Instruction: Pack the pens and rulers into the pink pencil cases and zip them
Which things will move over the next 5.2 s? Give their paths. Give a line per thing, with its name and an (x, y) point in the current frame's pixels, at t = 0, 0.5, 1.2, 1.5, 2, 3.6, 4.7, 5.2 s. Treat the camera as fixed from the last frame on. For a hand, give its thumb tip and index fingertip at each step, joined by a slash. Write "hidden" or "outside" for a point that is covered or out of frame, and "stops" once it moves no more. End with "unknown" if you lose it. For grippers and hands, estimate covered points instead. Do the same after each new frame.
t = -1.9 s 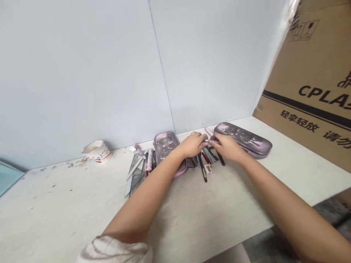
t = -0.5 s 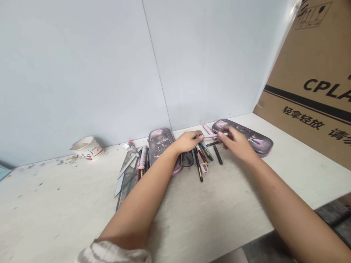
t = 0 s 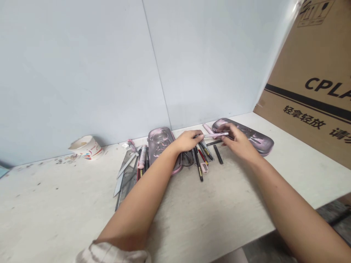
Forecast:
pink embossed pencil case: (162, 146) (162, 146) (162, 146) (162, 146) (162, 146) (162, 146) (149, 152) (125, 148)
slim white pen: (215, 135) (216, 134) (219, 134) (219, 131) (208, 133) hidden hidden hidden
left hand: (206, 137)/(203, 142) (204, 137)/(202, 142) (208, 134)/(207, 141) (209, 135)/(207, 143) (201, 136)/(202, 134) (210, 149)/(196, 139) (143, 172)/(129, 152) (113, 172)/(101, 157)
right hand: (221, 136)/(219, 132) (224, 133)/(223, 134) (227, 132)/(223, 130) (228, 129)/(225, 128) (222, 132)/(219, 136) (219, 144)/(219, 139) (155, 168)/(159, 151) (154, 170)/(154, 158)

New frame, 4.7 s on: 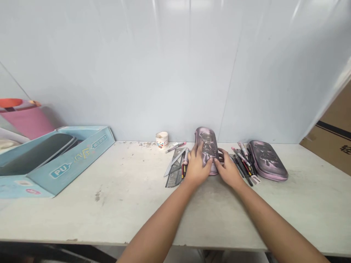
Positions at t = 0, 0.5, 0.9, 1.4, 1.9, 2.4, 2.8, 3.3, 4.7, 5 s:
pink embossed pencil case: (207, 149) (197, 140) (199, 146) (199, 146) (200, 146) (221, 147) (204, 141) (197, 137) (220, 163) (229, 162)
left hand: (211, 158)/(201, 143) (195, 152)/(190, 141) (198, 156)/(199, 145) (200, 156)/(202, 147) (199, 155)/(203, 145) (210, 156)/(209, 145) (203, 148)/(198, 142) (196, 144)/(192, 143) (211, 154)/(212, 150) (214, 157)/(210, 147)
right hand: (216, 160)/(218, 149) (222, 158)/(222, 150) (216, 157)/(220, 156) (221, 157)/(219, 156) (232, 151)/(230, 153) (234, 150)/(229, 152) (234, 152)/(232, 157) (225, 158)/(226, 162) (241, 169)/(236, 165) (250, 169)/(246, 165)

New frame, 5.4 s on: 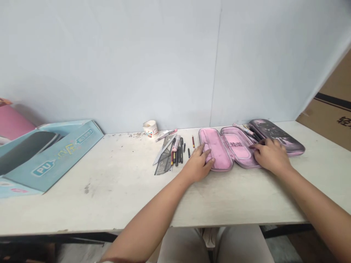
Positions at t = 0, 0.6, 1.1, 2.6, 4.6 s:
thick pale pink marker-like tube: (176, 143) (192, 142) (207, 142) (204, 149) hidden
left hand: (214, 161)/(212, 150) (178, 143)/(173, 143) (201, 149)/(201, 156) (208, 147)/(209, 153) unknown
right hand: (256, 151)/(251, 146) (209, 144)/(206, 142) (214, 137)/(212, 130) (207, 144)/(202, 140) (198, 139)/(207, 128)

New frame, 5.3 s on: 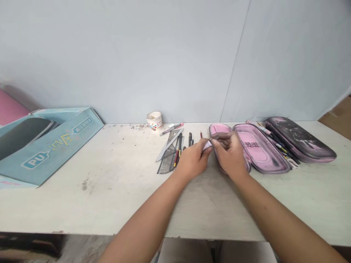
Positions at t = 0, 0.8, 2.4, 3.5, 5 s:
thick pale pink marker-like tube: (207, 146) (194, 138) (203, 143) (183, 146) (263, 141)
left hand: (211, 149)/(210, 142) (197, 139)/(196, 133) (204, 135)/(207, 145) (175, 130)/(186, 138) (264, 150)/(259, 150)
right hand: (216, 139)/(220, 136) (206, 154)/(202, 152) (208, 150)/(204, 136) (202, 151)/(192, 159) (274, 151)/(273, 150)

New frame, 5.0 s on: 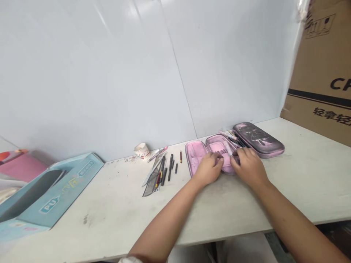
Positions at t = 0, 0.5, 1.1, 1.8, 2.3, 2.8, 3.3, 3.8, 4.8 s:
thick black marker: hidden hidden (197, 154) (221, 160) (237, 165) stops
clear pen with pink end: (158, 153) (158, 153) (158, 153) (158, 153) (158, 153) (156, 156) (152, 162) (155, 167) (168, 168)
left hand: (222, 159)/(223, 160) (167, 183)/(164, 180) (197, 162)/(204, 164) (238, 166)/(234, 160) (169, 164)/(171, 163) (152, 164)/(154, 161) (149, 173)/(153, 175) (158, 171)/(163, 177) (161, 166)/(164, 166)
right hand: (233, 158)/(235, 156) (205, 164)/(203, 160) (197, 159)/(199, 159) (242, 161)/(243, 160) (239, 165)/(241, 161) (184, 165)/(187, 163) (158, 156)/(163, 148) (155, 165)/(160, 164) (175, 168)/(177, 165)

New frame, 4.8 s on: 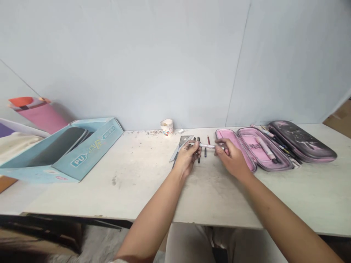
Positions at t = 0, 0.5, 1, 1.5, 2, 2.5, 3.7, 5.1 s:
clear pen with pink end: (208, 146) (212, 147) (207, 159) (202, 168) (202, 168) (202, 168) (209, 150) (218, 152)
small black pen cap: (205, 153) (205, 153) (205, 153) (207, 149) (210, 144) (209, 144) (192, 133) hidden
left hand: (200, 143)/(198, 144) (204, 144)/(201, 145) (192, 139)/(189, 142) (194, 142)/(189, 143) (206, 151)/(207, 148) (208, 154)/(210, 150) (194, 143)/(194, 140) (207, 157)/(211, 154)
right hand: (217, 148)/(215, 146) (219, 147)/(218, 143) (208, 161)/(212, 161) (208, 156)/(207, 157) (216, 142)/(217, 142) (208, 152)/(208, 141) (214, 150)/(212, 148) (226, 149)/(225, 152)

